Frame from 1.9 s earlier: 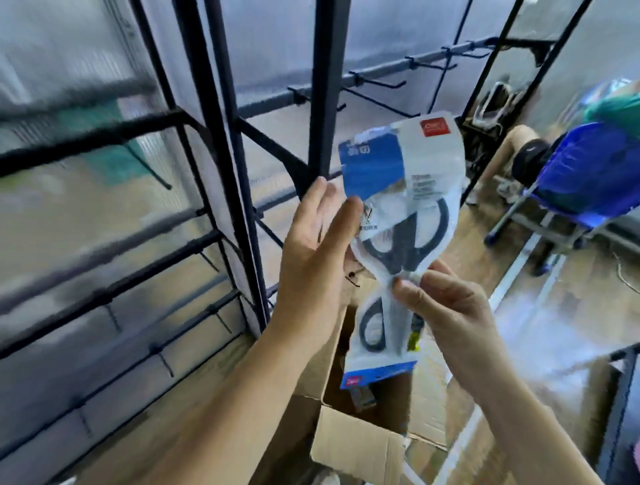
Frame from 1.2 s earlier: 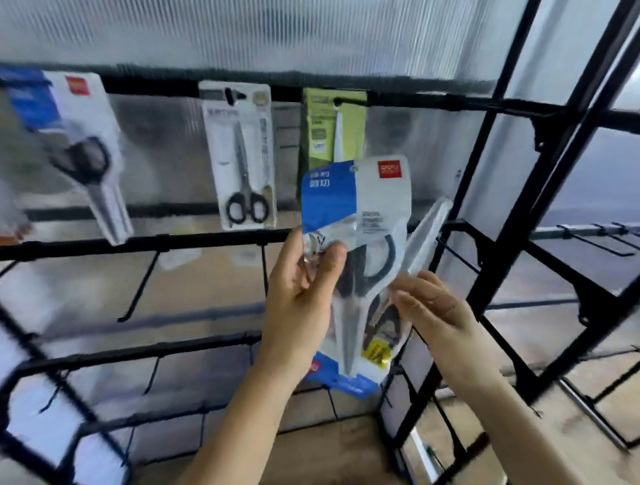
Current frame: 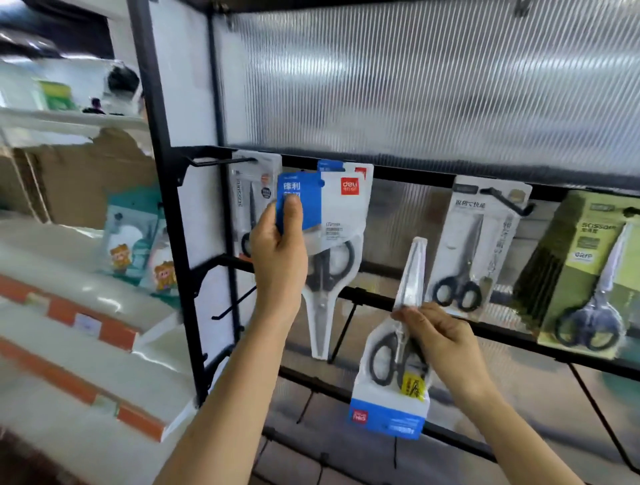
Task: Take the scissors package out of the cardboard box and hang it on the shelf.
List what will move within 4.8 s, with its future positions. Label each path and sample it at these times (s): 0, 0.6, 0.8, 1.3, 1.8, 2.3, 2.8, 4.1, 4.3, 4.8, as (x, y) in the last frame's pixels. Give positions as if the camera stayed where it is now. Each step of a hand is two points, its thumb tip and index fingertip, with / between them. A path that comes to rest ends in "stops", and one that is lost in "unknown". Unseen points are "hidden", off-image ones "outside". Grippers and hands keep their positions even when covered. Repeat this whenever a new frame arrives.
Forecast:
blue and white scissors package: (325, 255) (277, 235) (271, 235) (326, 218) (287, 215) (287, 215) hidden hidden hidden hidden
blue-topped scissors package with yellow sticker: (398, 352) (378, 349) (373, 347) (377, 333) (375, 271) (317, 266) (307, 253) (313, 253) (322, 238) (322, 219)
left hand: (291, 193)/(308, 208) (282, 177)/(273, 212) (279, 178)/(268, 212) (325, 180)/(326, 184) (332, 311)/(333, 303) (308, 246)/(313, 263) (262, 262)/(288, 277) (263, 277)/(276, 285) (271, 284)/(279, 290) (404, 380)/(410, 384)
right hand: (405, 306)/(389, 319) (390, 307)/(373, 316) (388, 305)/(372, 313) (391, 301)/(374, 299) (411, 294)/(422, 259) (353, 287)/(345, 277) (321, 191)/(320, 214) (332, 190)/(320, 213) (344, 189)/(336, 212) (422, 338)/(415, 334)

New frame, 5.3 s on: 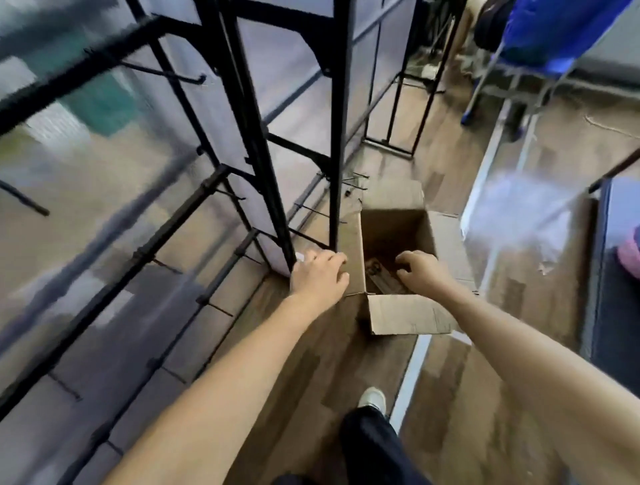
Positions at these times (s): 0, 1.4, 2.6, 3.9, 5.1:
white rectangular scissors blister pack: (385, 279) (380, 275) (464, 177) outside hidden
left hand: (346, 265)/(345, 251) (380, 279)/(374, 279) (445, 163)/(448, 158) outside unknown
right hand: (398, 270)/(395, 260) (388, 288)/(398, 276) (469, 182)/(471, 175) outside unknown

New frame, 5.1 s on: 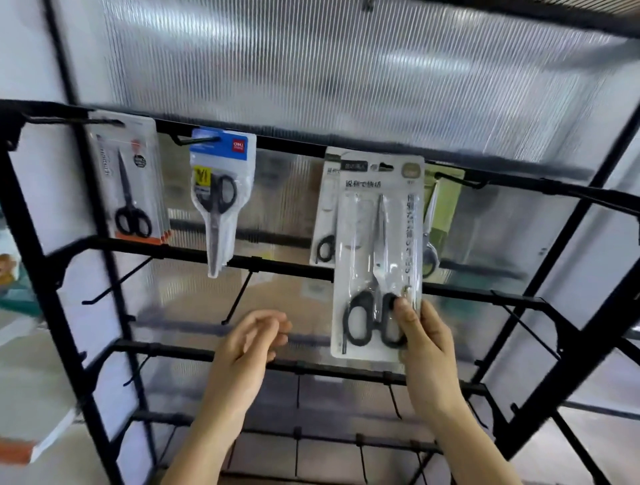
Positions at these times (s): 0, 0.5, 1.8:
white rectangular scissors blister pack: (378, 256) (367, 252) (347, 209)
left hand: (272, 319)/(289, 321) (299, 274)/(309, 275) (351, 186)/(348, 181)
right hand: (399, 301)/(384, 304) (386, 279)/(372, 284) (386, 224)/(386, 204)

